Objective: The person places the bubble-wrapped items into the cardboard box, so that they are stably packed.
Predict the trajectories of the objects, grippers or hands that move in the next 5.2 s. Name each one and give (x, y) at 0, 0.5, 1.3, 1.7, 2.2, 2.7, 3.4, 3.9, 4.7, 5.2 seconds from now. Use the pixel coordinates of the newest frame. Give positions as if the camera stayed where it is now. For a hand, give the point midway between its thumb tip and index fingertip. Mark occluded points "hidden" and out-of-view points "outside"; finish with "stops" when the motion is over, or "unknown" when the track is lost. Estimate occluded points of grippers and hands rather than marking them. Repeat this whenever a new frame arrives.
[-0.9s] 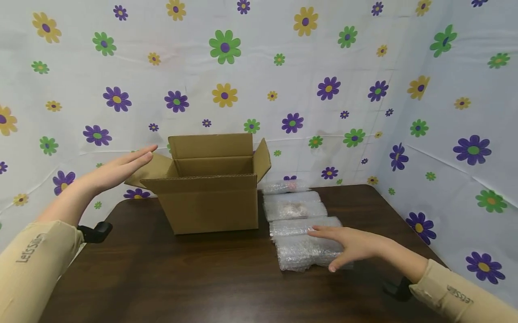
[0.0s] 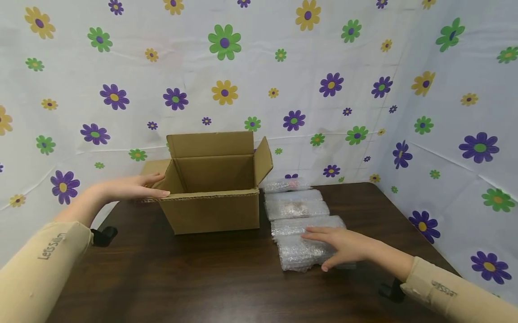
thick bubble-wrapped bundle: (316, 253) (316, 253) (318, 253) (318, 253) (318, 244) (319, 229) (313, 204) (296, 194) (264, 176) (241, 167)
right hand: (312, 254) (309, 255) (310, 252) (310, 252) (311, 244) (312, 226) (303, 201) (287, 189) (253, 171) (229, 162)

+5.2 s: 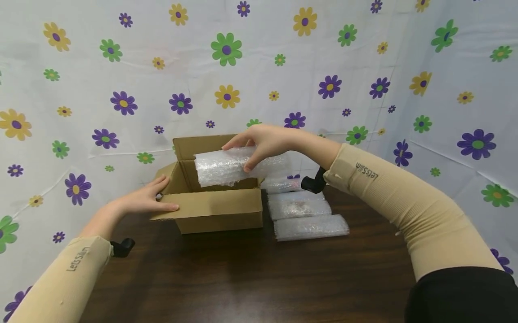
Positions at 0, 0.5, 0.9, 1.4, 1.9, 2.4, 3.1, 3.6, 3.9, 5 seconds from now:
thick bubble-wrapped bundle: (242, 166) (231, 163) (223, 160) (212, 161) (212, 164) (212, 172) (214, 177) (213, 178) (215, 177) (209, 189)
right hand: (231, 161) (221, 157) (212, 155) (202, 156) (202, 159) (202, 167) (204, 173) (203, 174) (205, 173) (205, 178)

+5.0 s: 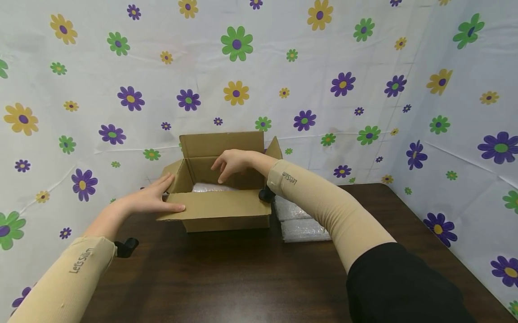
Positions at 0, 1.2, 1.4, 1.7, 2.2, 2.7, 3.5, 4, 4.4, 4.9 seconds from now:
right hand: (213, 177) (235, 179) (251, 194) (275, 214) (300, 224) (313, 223) (313, 230) stops

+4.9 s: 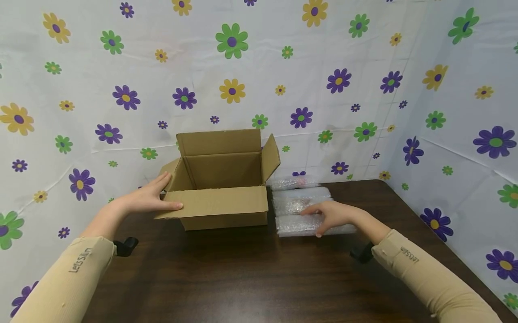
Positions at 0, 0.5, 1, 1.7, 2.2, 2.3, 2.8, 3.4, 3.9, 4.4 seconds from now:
long bubble-wrapped roll: (316, 224) (318, 218) (318, 209) (317, 182) (302, 156) (297, 151) (266, 141) (241, 134) (229, 138) (221, 147)
right hand: (309, 227) (310, 220) (309, 211) (309, 181) (295, 155) (290, 150) (258, 139) (233, 132) (221, 136) (212, 146)

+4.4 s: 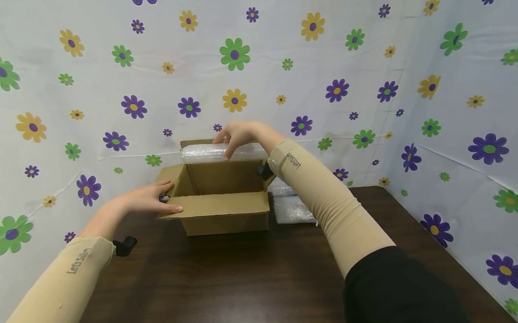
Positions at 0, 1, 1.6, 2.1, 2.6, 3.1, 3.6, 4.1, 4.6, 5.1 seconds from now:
long bubble-wrapped roll: (224, 153) (223, 164) (224, 168) (230, 191) stops
right hand: (215, 152) (216, 164) (218, 168) (220, 167) (216, 161) (245, 157) (288, 169) (300, 199) (303, 212) (304, 215)

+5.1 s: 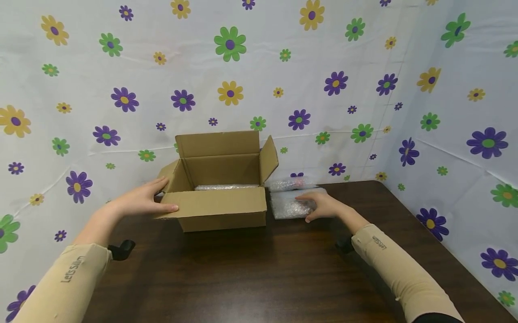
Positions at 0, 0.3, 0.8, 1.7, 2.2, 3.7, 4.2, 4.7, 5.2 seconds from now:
small bubble-wrapped item with brownish contents: (304, 209) (304, 210) (305, 207) (312, 197) (315, 190) (321, 137) (309, 128) (284, 127) (255, 131)
right hand: (301, 211) (300, 210) (299, 208) (305, 195) (308, 187) (312, 134) (302, 125) (275, 123) (245, 126)

